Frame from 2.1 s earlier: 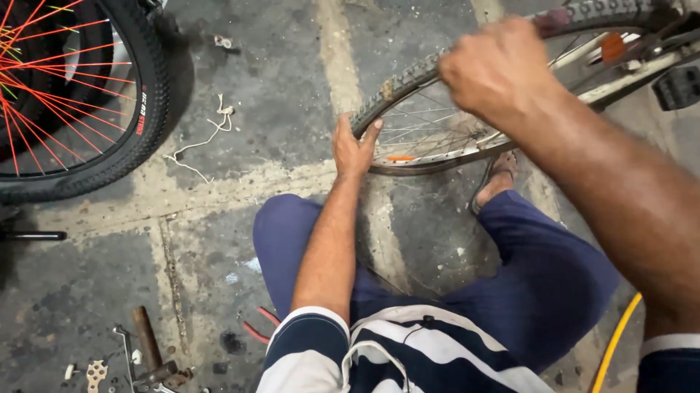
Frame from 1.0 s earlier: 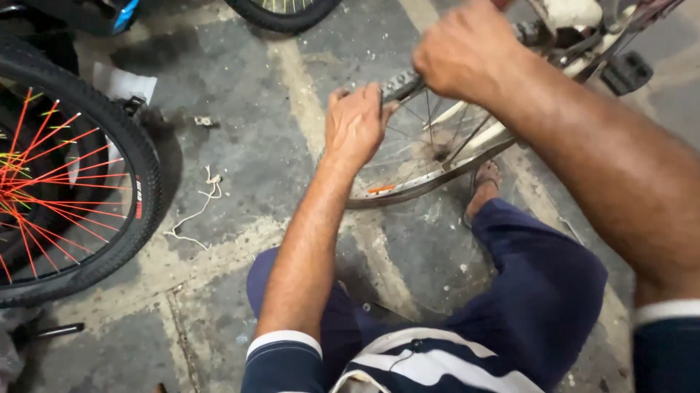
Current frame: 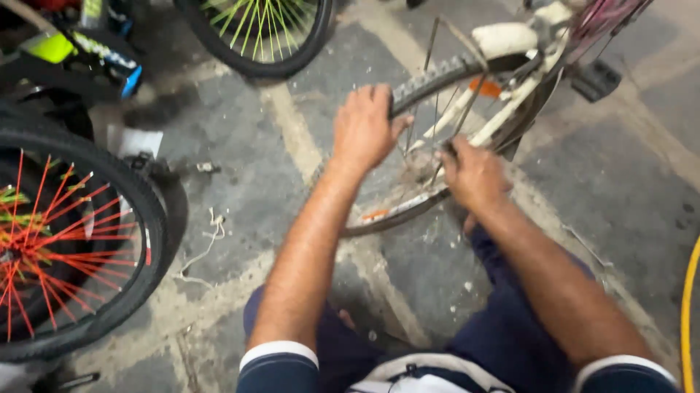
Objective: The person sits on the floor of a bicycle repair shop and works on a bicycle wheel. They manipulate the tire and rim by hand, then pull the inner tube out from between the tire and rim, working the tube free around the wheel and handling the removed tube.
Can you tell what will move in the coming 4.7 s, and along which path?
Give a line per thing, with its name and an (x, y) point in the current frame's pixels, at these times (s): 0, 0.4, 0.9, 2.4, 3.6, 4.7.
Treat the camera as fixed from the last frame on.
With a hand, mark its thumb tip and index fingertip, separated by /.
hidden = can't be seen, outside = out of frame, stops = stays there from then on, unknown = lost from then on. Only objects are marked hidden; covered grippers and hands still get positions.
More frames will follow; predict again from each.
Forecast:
bicycle wheel with worn grey tire and orange reflectors: (432, 147) (428, 152) (429, 155) (405, 147) (407, 151) (412, 150)
red-handled flat screwdriver: (448, 150) (498, 20) (425, 164) (373, 140) (441, 123) hidden
left hand: (409, 119)/(384, 99) (416, 104)/(387, 105) (387, 116)/(386, 92) (339, 152)/(319, 146) (348, 153)/(310, 136) (368, 124)/(353, 103)
right hand: (441, 160)/(450, 154) (434, 84)/(446, 87) (420, 158)/(428, 152) (388, 146)/(395, 143) (442, 134)/(446, 127) (385, 141)/(384, 141)

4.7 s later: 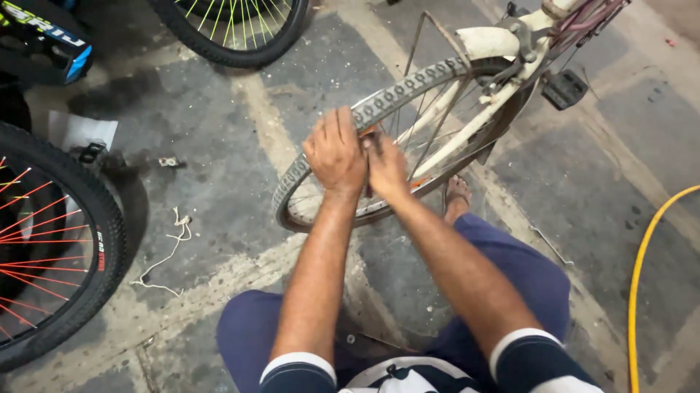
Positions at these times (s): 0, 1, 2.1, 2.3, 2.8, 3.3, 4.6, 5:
bicycle wheel with worn grey tire and orange reflectors: (399, 153) (370, 148) (381, 177) (379, 177) (349, 186) (355, 166) (364, 167) (362, 164)
left hand: (356, 124)/(342, 102) (307, 190)/(286, 176) (358, 243)/(360, 227) (353, 239)/(353, 225) (318, 195)/(315, 187) (302, 184)/(301, 185) (323, 233)/(311, 237) (323, 239)/(314, 240)
right hand: (370, 142)/(369, 142) (335, 192)/(336, 179) (387, 242)/(381, 227) (387, 237)/(375, 216) (331, 227)/(328, 206) (301, 248)/(298, 233) (338, 231)/(338, 224) (329, 227)/(318, 214)

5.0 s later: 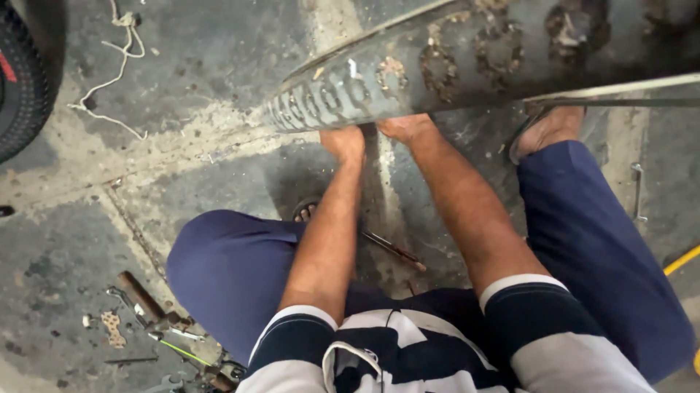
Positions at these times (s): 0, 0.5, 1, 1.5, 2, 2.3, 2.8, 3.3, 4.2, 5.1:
bicycle wheel with worn grey tire and orange reflectors: (470, 66) (444, 52) (454, 49) (462, 66) (476, 206) (476, 206) (476, 206) (476, 206) (446, 83) (404, 63)
grey rubber inner tube: hidden (356, 108) (359, 105) (362, 102) (405, 148) (400, 148) (420, 133) (413, 138) (430, 211) (461, 168)
left hand: (344, 107)/(333, 102) (350, 89)/(329, 91) (349, 92)/(334, 99) (361, 87)/(367, 103) (397, 126)/(413, 126) (391, 140)/(397, 143) (398, 144)/(388, 124) (396, 145)/(392, 118) (321, 81)/(277, 41) (376, 170)/(379, 159)
right hand: (357, 103)/(346, 75) (365, 101)/(366, 97) (352, 97)/(352, 85) (369, 104)/(378, 97) (426, 139)/(443, 135) (476, 121)/(477, 121) (483, 133)/(488, 106) (477, 128)/(460, 102) (466, 217)/(455, 212) (609, 141)/(591, 142)

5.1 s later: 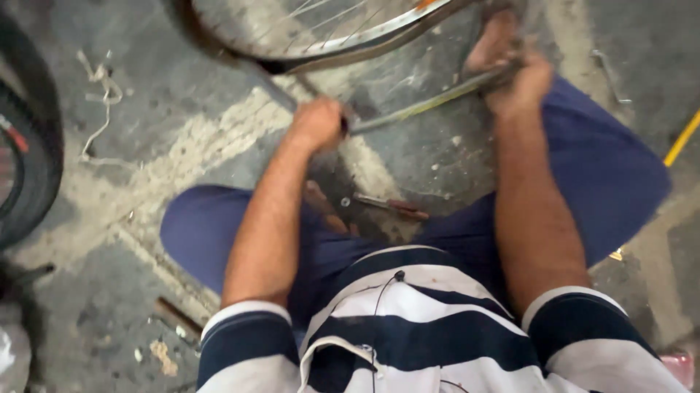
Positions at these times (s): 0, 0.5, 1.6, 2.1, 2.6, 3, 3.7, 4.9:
bicycle wheel with worn grey tire and orange reflectors: (328, 22) (328, 22) outside outside outside outside outside outside
grey rubber inner tube: (421, 107) (430, 91) (388, 61) (375, 68) (407, 108) (379, 155) (355, 124) (439, 46)
left hand: (344, 132)/(344, 122) (351, 114)/(343, 96) (201, 0)/outside outside (222, 8)/outside (308, 66)/(325, 52) (270, 71)/(325, 81) outside
right hand: (533, 23)/(518, 31) (594, 22)/(557, 36) (400, 68)/(420, 43) (283, 78)/(284, 74) (391, 126)/(396, 127) (367, 173)/(369, 155) (366, 143)/(370, 132) (438, 47)/(446, 39)

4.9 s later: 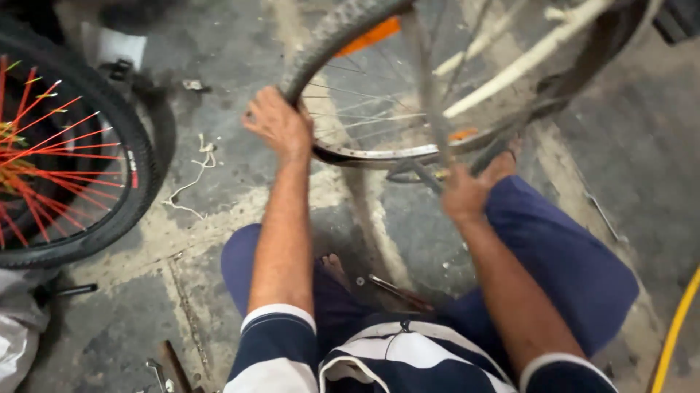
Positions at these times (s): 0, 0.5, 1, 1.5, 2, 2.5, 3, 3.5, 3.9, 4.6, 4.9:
bicycle wheel with worn grey tire and orange reflectors: (443, 71) (435, 88) (435, 88) (435, 88) (435, 88) (435, 88) (450, 83) (454, 85) (440, 81) (448, 92) (442, 94)
grey rubber inner tube: (451, 164) (384, 183) (389, 188) (392, 186) (382, 198) (401, 229) (430, 199) stops
left hand: (298, 98)/(277, 90) (380, 132)/(372, 117) (392, 117)/(382, 109) (372, 53)/(390, 68) (372, 52)/(390, 65) (362, 111)/(343, 91) outside (396, 39)/outside (324, 107)/(306, 83) (461, 22)/outside (435, 20)/outside
right hand: (450, 165)/(457, 161) (374, 203)/(388, 208) (380, 210)/(391, 213) (383, 211)/(395, 219) (374, 221)/(383, 219) (432, 156)/(447, 147) (492, 79)/(459, 91) (495, 79)/(458, 96) (498, 80)/(459, 95) (489, 67)/(461, 86) (498, 65)/(467, 82)

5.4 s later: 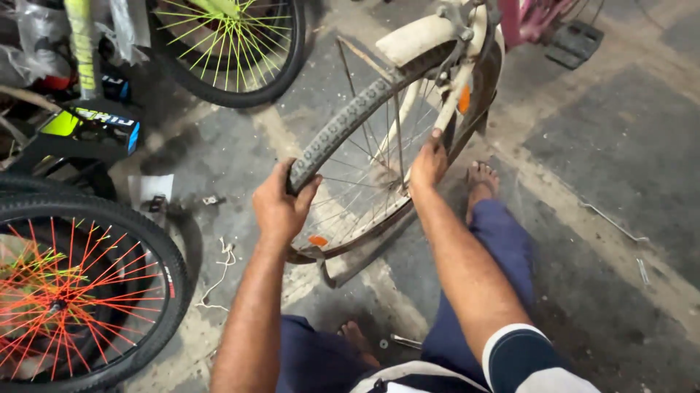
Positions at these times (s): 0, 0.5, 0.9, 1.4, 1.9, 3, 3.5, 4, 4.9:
grey rubber inner tube: (366, 260) (366, 260) (366, 260) (395, 219) (393, 209) (403, 201) (405, 191) (402, 196) (401, 204)
left hand: (318, 180)/(296, 162) (274, 210)/(270, 210) (318, 143)/(295, 145) (315, 150)/(291, 150) (320, 149)/(295, 149) (309, 142)/(287, 143) stops
right hand: (439, 130)/(429, 137) (434, 112)/(444, 112) (444, 115)/(440, 121) (461, 84)/(468, 90) (468, 83)/(475, 78) (472, 87)/(475, 82) (460, 84)/(461, 73) (464, 88)/(472, 77) (471, 91)/(479, 94)

